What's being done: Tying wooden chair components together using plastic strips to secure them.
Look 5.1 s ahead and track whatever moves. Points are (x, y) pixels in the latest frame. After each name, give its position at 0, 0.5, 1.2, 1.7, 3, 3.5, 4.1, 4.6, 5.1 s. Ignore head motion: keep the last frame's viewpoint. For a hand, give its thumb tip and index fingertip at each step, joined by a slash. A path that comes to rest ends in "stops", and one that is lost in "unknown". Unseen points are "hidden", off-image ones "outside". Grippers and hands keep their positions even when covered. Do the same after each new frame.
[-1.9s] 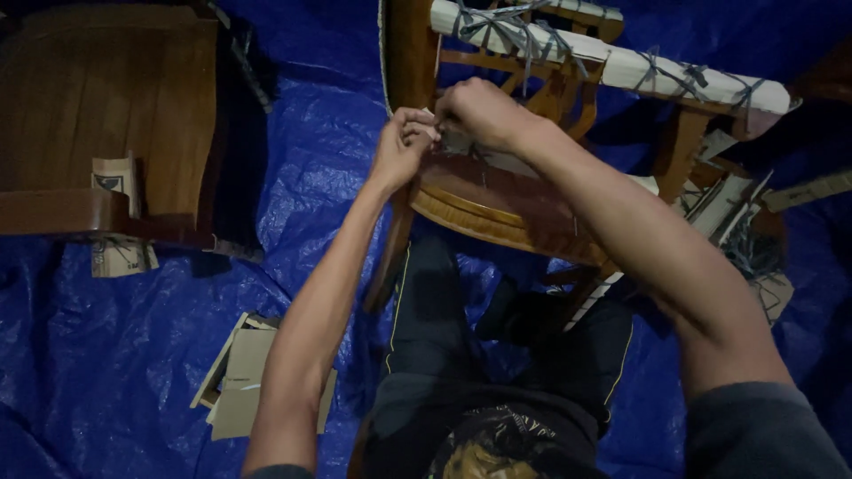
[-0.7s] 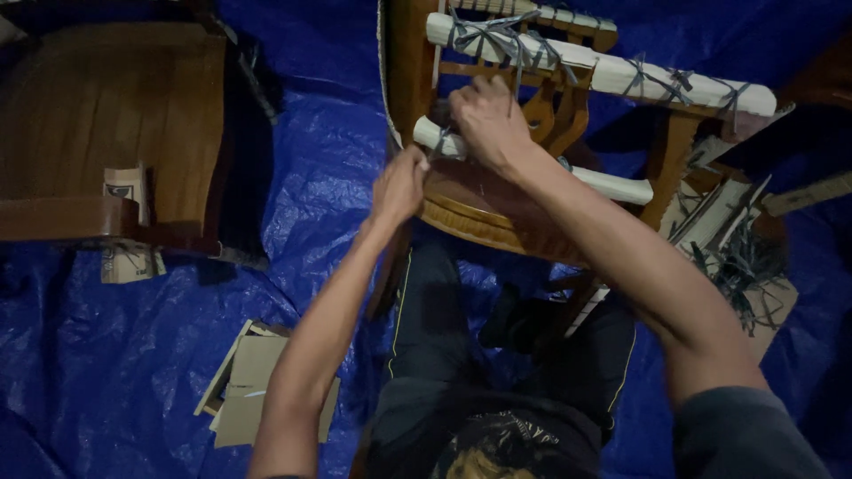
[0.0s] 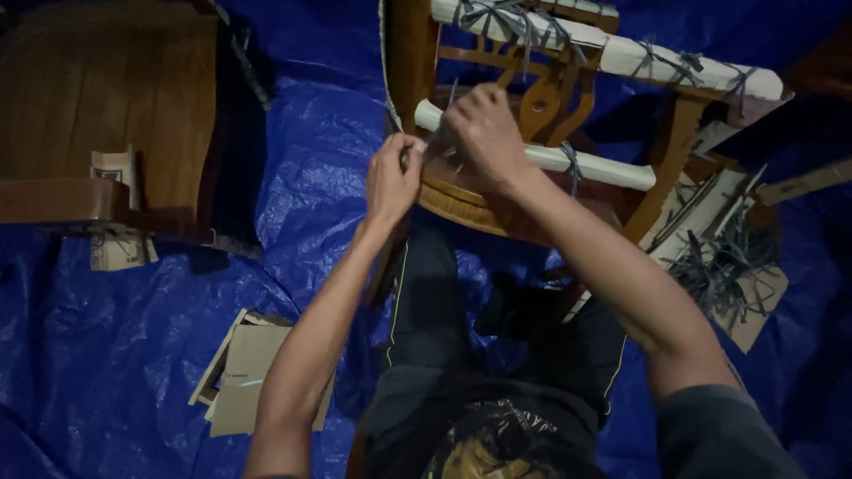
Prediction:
gray plastic strip: (438, 130) (445, 116) (447, 121) (446, 125) (446, 125) (454, 128) (446, 128) (446, 130) (464, 151)
left hand: (418, 146)/(418, 146) (427, 108)/(431, 96) (440, 126)/(440, 118) (441, 122)/(436, 116) (435, 126)/(435, 116) (432, 132)/(434, 122) (429, 131)/(426, 126) (421, 122)/(419, 117) (420, 192)/(414, 182)
right hand: (457, 130)/(452, 109) (445, 139)/(446, 126) (450, 126)/(455, 114) (448, 111)/(461, 107) (443, 124)/(436, 134) (433, 130)/(431, 129) (443, 133)/(446, 137) (450, 150)/(450, 155) (473, 241)/(471, 239)

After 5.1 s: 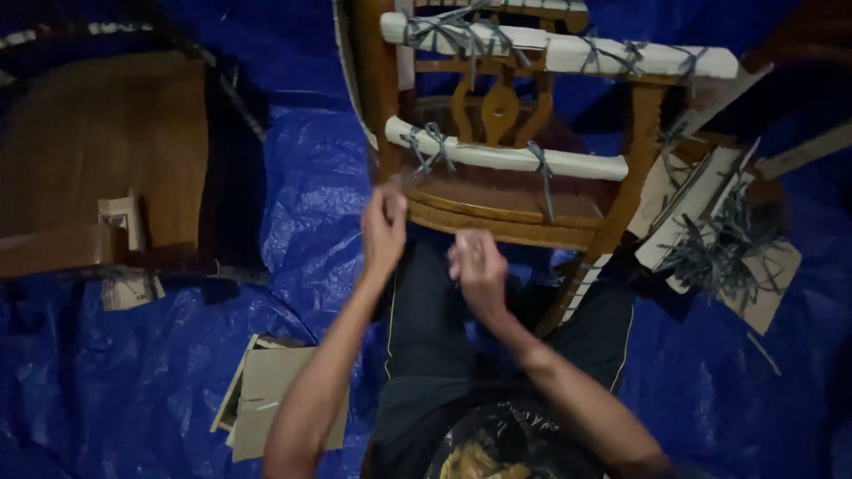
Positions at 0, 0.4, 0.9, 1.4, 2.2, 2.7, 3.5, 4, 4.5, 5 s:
gray plastic strip: hidden hidden hidden hidden hidden (750, 226) (528, 283) (576, 255) (544, 220) (534, 195)
bundle of gray plastic strips: (722, 250) (722, 250) (722, 250) (738, 240) (743, 253) stops
left hand: (402, 198)/(395, 189) (434, 303)/(433, 285) (433, 293)/(430, 279) (431, 294)/(426, 284) (424, 298)/(417, 293) (418, 298)/(413, 293) (541, 289)/(556, 284) (511, 220)/(509, 202) (533, 164)/(538, 153) (542, 168)/(541, 148)
right hand: (461, 240)/(459, 238) (614, 306)/(610, 307) (730, 270)/(733, 278) (709, 256)/(731, 263) (641, 223)/(650, 223) (776, 207)/(769, 210) (551, 295)/(543, 284) (582, 262)/(566, 262) (557, 189)/(545, 190) (541, 167)/(540, 165)

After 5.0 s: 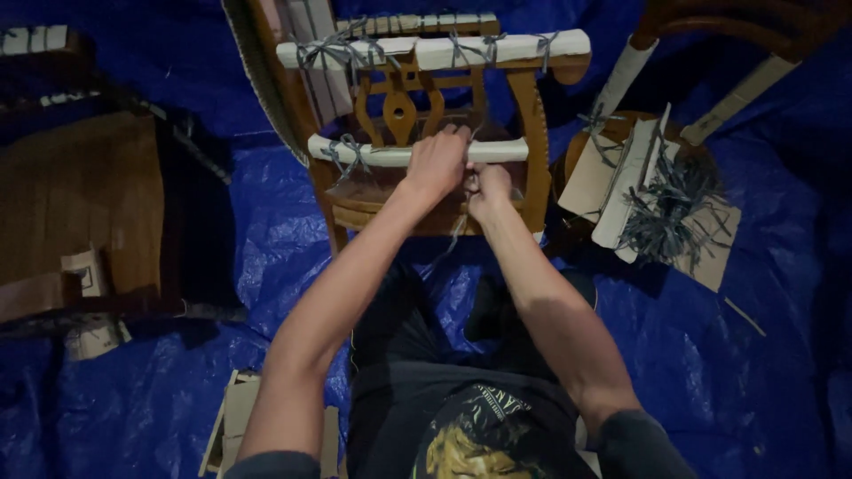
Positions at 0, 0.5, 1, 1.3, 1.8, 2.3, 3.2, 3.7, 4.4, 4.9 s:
gray plastic strip: (469, 186) (474, 169) (469, 154) (476, 143) (480, 119) (474, 161) (477, 166) (472, 165) stops
left hand: (465, 159)/(461, 140) (477, 135)/(468, 129) (464, 128)/(468, 123) (465, 140)/(471, 132) (466, 155)/(478, 123) (478, 134)/(473, 113) (477, 153)/(466, 160) (469, 167)/(463, 169) (467, 203)/(464, 187) (451, 207)/(454, 209)
right hand: (474, 162)/(473, 160) (475, 166)/(471, 158) (473, 168)/(465, 167) (490, 124)/(483, 134) (491, 81)/(487, 85) (471, 175)/(470, 160) (472, 187)/(471, 189) (485, 172)/(479, 174) (487, 132)/(484, 125) (481, 114)/(483, 109)

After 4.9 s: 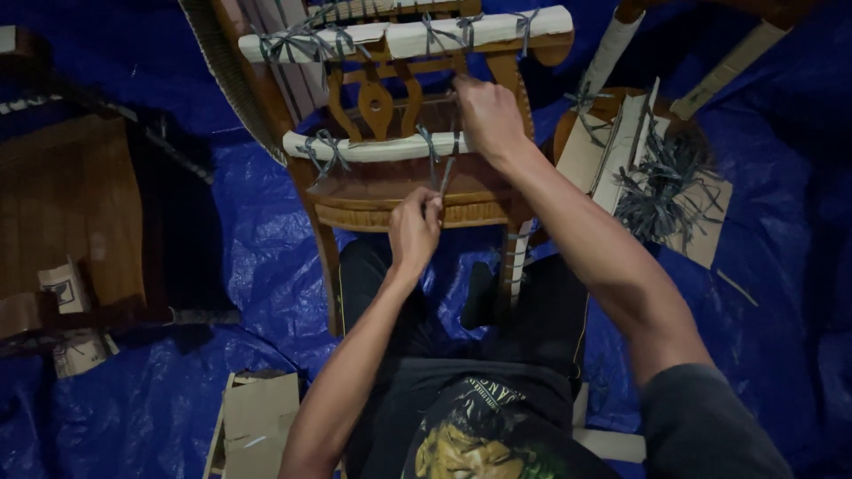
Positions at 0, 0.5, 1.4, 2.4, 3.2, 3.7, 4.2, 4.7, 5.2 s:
gray plastic strip: (455, 146) (455, 136) (461, 129) (459, 138) (460, 137) (461, 137) (456, 132) stops
left hand: (435, 197)/(438, 198) (442, 139)/(438, 137) (440, 117)/(445, 109) (448, 134)/(445, 135) (454, 166)/(447, 152) (452, 161)/(448, 148) (450, 120)/(439, 118) (441, 104)/(445, 97) (446, 130)/(451, 105)
right hand: (461, 98)/(464, 92) (460, 125)/(461, 127) (461, 119)/(464, 129) (468, 138)/(466, 129) (461, 108)/(472, 106) (463, 115)/(465, 118) (456, 125)/(461, 119) (456, 124)/(463, 128) (457, 122)/(463, 127)

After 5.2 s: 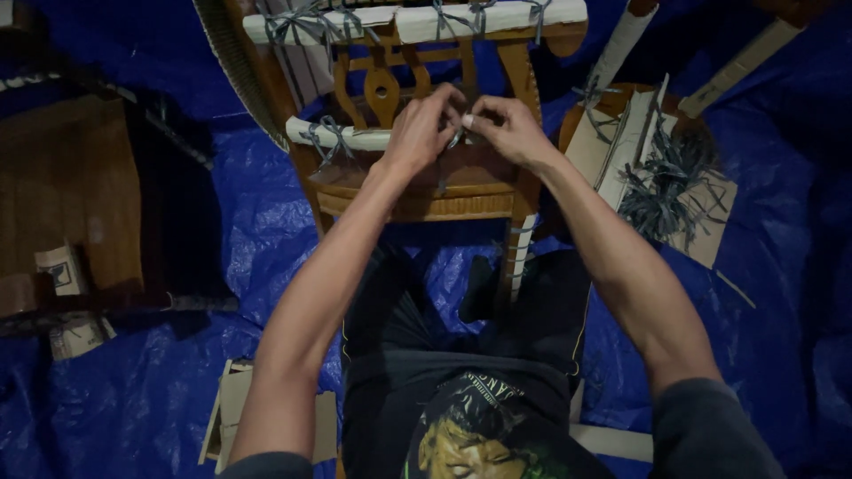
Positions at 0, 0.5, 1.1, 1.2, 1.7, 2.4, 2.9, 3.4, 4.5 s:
gray plastic strip: (459, 130) (461, 131) (464, 130) (465, 130) (461, 137) (492, 148) stops
bundle of gray plastic strips: (667, 184) (667, 184) (667, 184) (667, 184) (667, 184) (667, 184) (667, 184) (662, 197) (742, 187)
left hand: (452, 127)/(458, 101) (452, 131)/(448, 100) (453, 122)/(460, 112) (452, 123)/(458, 115) (452, 124)/(448, 107) (381, 263)/(378, 251) (347, 306)/(333, 299) (349, 303)/(336, 294) (671, 199)/(665, 188)
right hand: (464, 119)/(470, 124) (468, 132)/(470, 123) (470, 130)/(474, 121) (470, 129)/(475, 121) (464, 154)/(470, 148) (607, 230)/(611, 229) (675, 223)/(675, 222) (650, 205)/(659, 213) (726, 217)/(745, 217)

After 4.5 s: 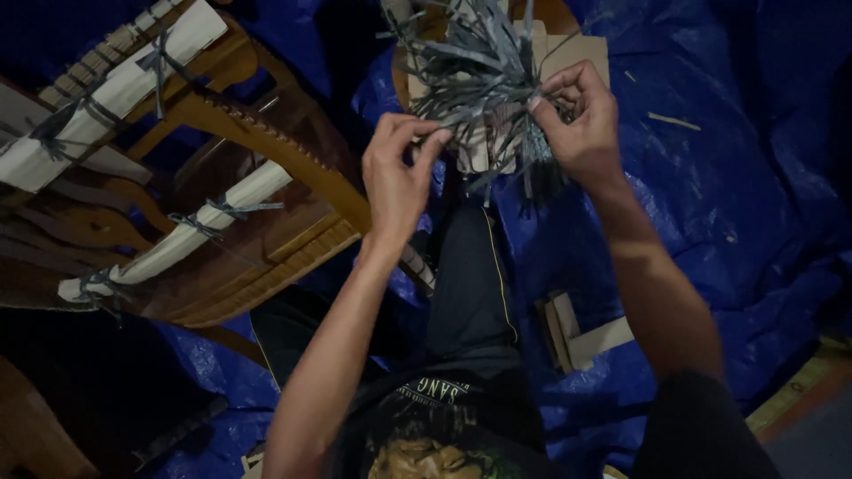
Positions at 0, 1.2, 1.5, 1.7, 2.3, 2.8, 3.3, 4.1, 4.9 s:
gray plastic strip: (455, 126) (324, 240) (333, 246) (336, 271) (375, 214) (311, 198) (276, 177) (270, 157) (252, 161)
bundle of gray plastic strips: (490, 87) (515, 84) (439, 134) stops
left hand: (445, 134)/(433, 124) (327, 260)/(333, 258) (334, 268)/(344, 270) (345, 285)/(352, 285) (293, 337)/(297, 333) (224, 179)/(205, 160) (244, 167)/(237, 130) (251, 114)/(247, 130) (233, 143)/(227, 140)
right hand: (534, 101)/(552, 90) (514, 123)/(534, 96) (398, 229)/(391, 227) (350, 247)/(333, 250) (371, 191)/(359, 184) (304, 197)/(301, 193) (275, 141)/(272, 145) (271, 150)/(266, 151) (272, 162)/(275, 168)

